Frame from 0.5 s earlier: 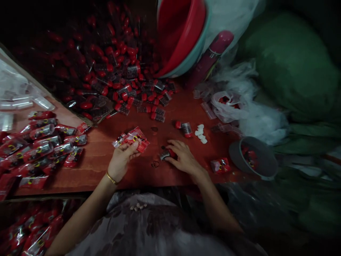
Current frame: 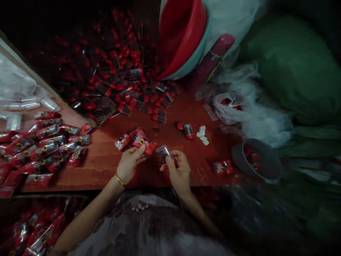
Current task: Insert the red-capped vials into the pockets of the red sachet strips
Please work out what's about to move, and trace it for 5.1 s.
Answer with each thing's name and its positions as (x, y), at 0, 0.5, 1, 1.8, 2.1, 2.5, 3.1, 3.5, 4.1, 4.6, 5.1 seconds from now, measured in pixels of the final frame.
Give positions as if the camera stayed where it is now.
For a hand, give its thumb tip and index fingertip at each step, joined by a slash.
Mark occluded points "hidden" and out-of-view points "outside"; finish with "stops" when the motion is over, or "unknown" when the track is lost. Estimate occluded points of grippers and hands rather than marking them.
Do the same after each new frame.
red printed sachet sleeve: (148, 146) (148, 148) (146, 144) (144, 149) (127, 150) (105, 143) (71, 132) stops
red-capped clear vial: (165, 156) (157, 158) (156, 154) (147, 151) (130, 152) hidden hidden hidden hidden hidden hidden
red printed sachet sleeve: (123, 142) (123, 142) (123, 142) (123, 142) (123, 142) (123, 142) (123, 142) (120, 138) (143, 144) (146, 145) (146, 145)
left hand: (146, 145)/(143, 151) (147, 147)/(145, 150) (150, 149)/(150, 149) (147, 152)/(149, 155) (130, 154)/(134, 157) unknown
right hand: (167, 156)/(169, 155) (158, 155)/(160, 156) (155, 153)/(156, 152) (147, 155)/(148, 153) (131, 158)/(132, 157) (140, 156)/(140, 159) (152, 150)/(151, 151) (139, 152)/(136, 148) (149, 150)/(146, 149) (151, 146)/(149, 150) (154, 145)/(150, 151)

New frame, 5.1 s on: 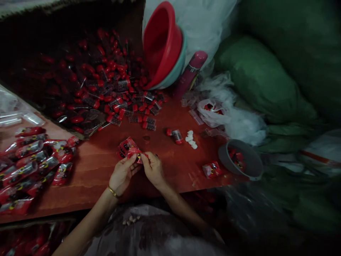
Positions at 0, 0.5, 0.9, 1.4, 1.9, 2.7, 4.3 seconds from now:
red printed sachet sleeve: (135, 155) (133, 152) (134, 153) (129, 156) (126, 157) (132, 160) (126, 159)
red-capped clear vial: (177, 137) (177, 137) (177, 140) (163, 149) (153, 159) (146, 169) (129, 164)
left hand: (139, 156)/(137, 156) (133, 150)/(131, 150) (135, 153)/(133, 153) (129, 155)/(127, 156) (125, 155)/(126, 156) (138, 164)/(136, 160) (126, 159)/(132, 167)
right hand: (143, 154)/(141, 160) (181, 136)/(182, 133) (174, 141)/(174, 139) (168, 148)/(171, 148) (154, 161)/(152, 160) (145, 171)/(145, 172) (130, 170)/(131, 165)

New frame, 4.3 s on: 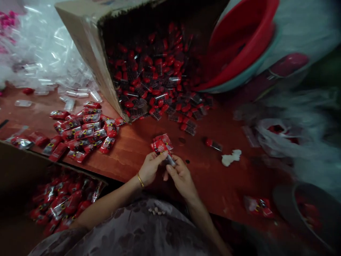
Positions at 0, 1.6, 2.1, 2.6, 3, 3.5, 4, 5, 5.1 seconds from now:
red printed sachet sleeve: hidden (163, 145) (163, 145) (163, 145) (163, 145) (163, 145) (162, 145) (170, 138) (171, 140)
red-capped clear vial: (214, 145) (214, 145) (214, 145) (210, 143) (208, 141) (187, 147) (196, 149) stops
right hand: (167, 164)/(166, 159) (203, 156)/(200, 151) (194, 155)/(196, 153) (197, 141)/(204, 135) (202, 140)/(209, 135) (183, 154)/(186, 144) (178, 154)/(176, 148) (177, 142)/(172, 147) (178, 144)/(174, 151)

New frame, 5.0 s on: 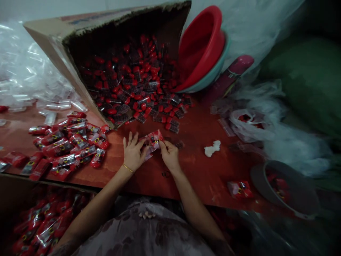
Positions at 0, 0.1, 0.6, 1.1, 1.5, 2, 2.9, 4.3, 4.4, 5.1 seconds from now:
red printed sachet sleeve: (155, 139) (155, 140) (152, 149) (152, 149) (155, 151) (157, 155) (157, 151) (156, 146) stops
red-capped clear vial: (177, 144) (177, 144) (177, 144) (178, 148) (176, 158) (168, 171) (164, 163) stops
left hand: (148, 147)/(147, 140) (149, 147)/(148, 143) (153, 146)/(151, 144) (151, 144)/(151, 147) (154, 146)/(152, 149) (157, 149)/(156, 151) (159, 156)/(154, 154) (163, 156)/(163, 159) (160, 154)/(162, 161) (157, 152)/(160, 157)
right hand: (161, 141)/(158, 148) (161, 143)/(160, 151) (165, 147)/(160, 148) (176, 152)/(178, 144) (175, 161)/(178, 154) (172, 166)/(168, 181) (170, 159)/(166, 171) (168, 156)/(163, 164) (169, 156)/(163, 163) (165, 159)/(161, 165)

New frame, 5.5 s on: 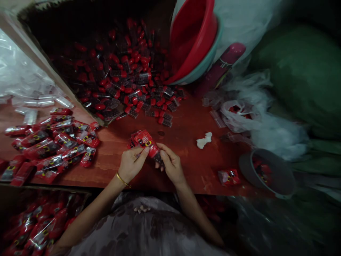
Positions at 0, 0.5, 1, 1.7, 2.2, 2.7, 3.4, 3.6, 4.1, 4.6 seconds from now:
red printed sachet sleeve: (148, 143) (151, 143) (145, 146) (149, 147) (145, 146) (144, 148) (151, 147) (150, 148) (135, 144) hidden
red-capped clear vial: (157, 156) (158, 155) (157, 155) (157, 153) (153, 153) (151, 151) (153, 152) (152, 152) (137, 147) hidden
left hand: (149, 151)/(148, 159) (154, 152)/(155, 151) (157, 151)/(156, 148) (160, 154)/(158, 155) (153, 151)/(156, 152) (159, 151)/(159, 150) (162, 155)/(163, 152) (160, 153)/(163, 153) (142, 149)/(148, 150) (56, 144)/(72, 138)
right hand: (161, 151)/(156, 144) (163, 151)/(156, 145) (162, 151)/(158, 150) (165, 155)/(161, 153) (160, 153)/(158, 151) (163, 152)/(160, 148) (168, 153)/(162, 144) (165, 150)/(160, 142) (143, 157)/(142, 143) (154, 129)/(156, 123)

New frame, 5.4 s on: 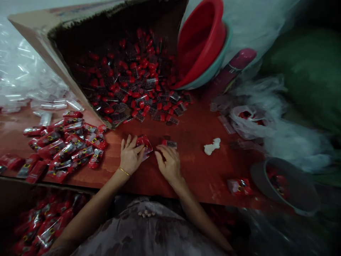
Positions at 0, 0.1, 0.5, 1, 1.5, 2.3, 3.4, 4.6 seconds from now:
red printed sachet sleeve: (144, 144) (144, 146) (153, 144) (146, 143) (150, 147) (152, 146) (153, 146) (151, 142)
red-capped clear vial: (169, 143) (169, 143) (169, 143) (169, 142) (167, 161) (163, 154) (162, 155) (155, 147)
left hand: (144, 150)/(145, 145) (145, 149)/(147, 144) (154, 150)/(152, 145) (146, 143)/(144, 145) (148, 146)/(147, 147) (161, 155)/(158, 151) (162, 152)/(163, 155) (157, 144)/(159, 144)
right hand: (157, 152)/(155, 148) (151, 153)/(151, 149) (160, 147)/(156, 155) (167, 145)/(168, 140) (173, 161)/(171, 158) (168, 155)/(168, 154) (166, 157)/(165, 157) (156, 152)/(158, 152)

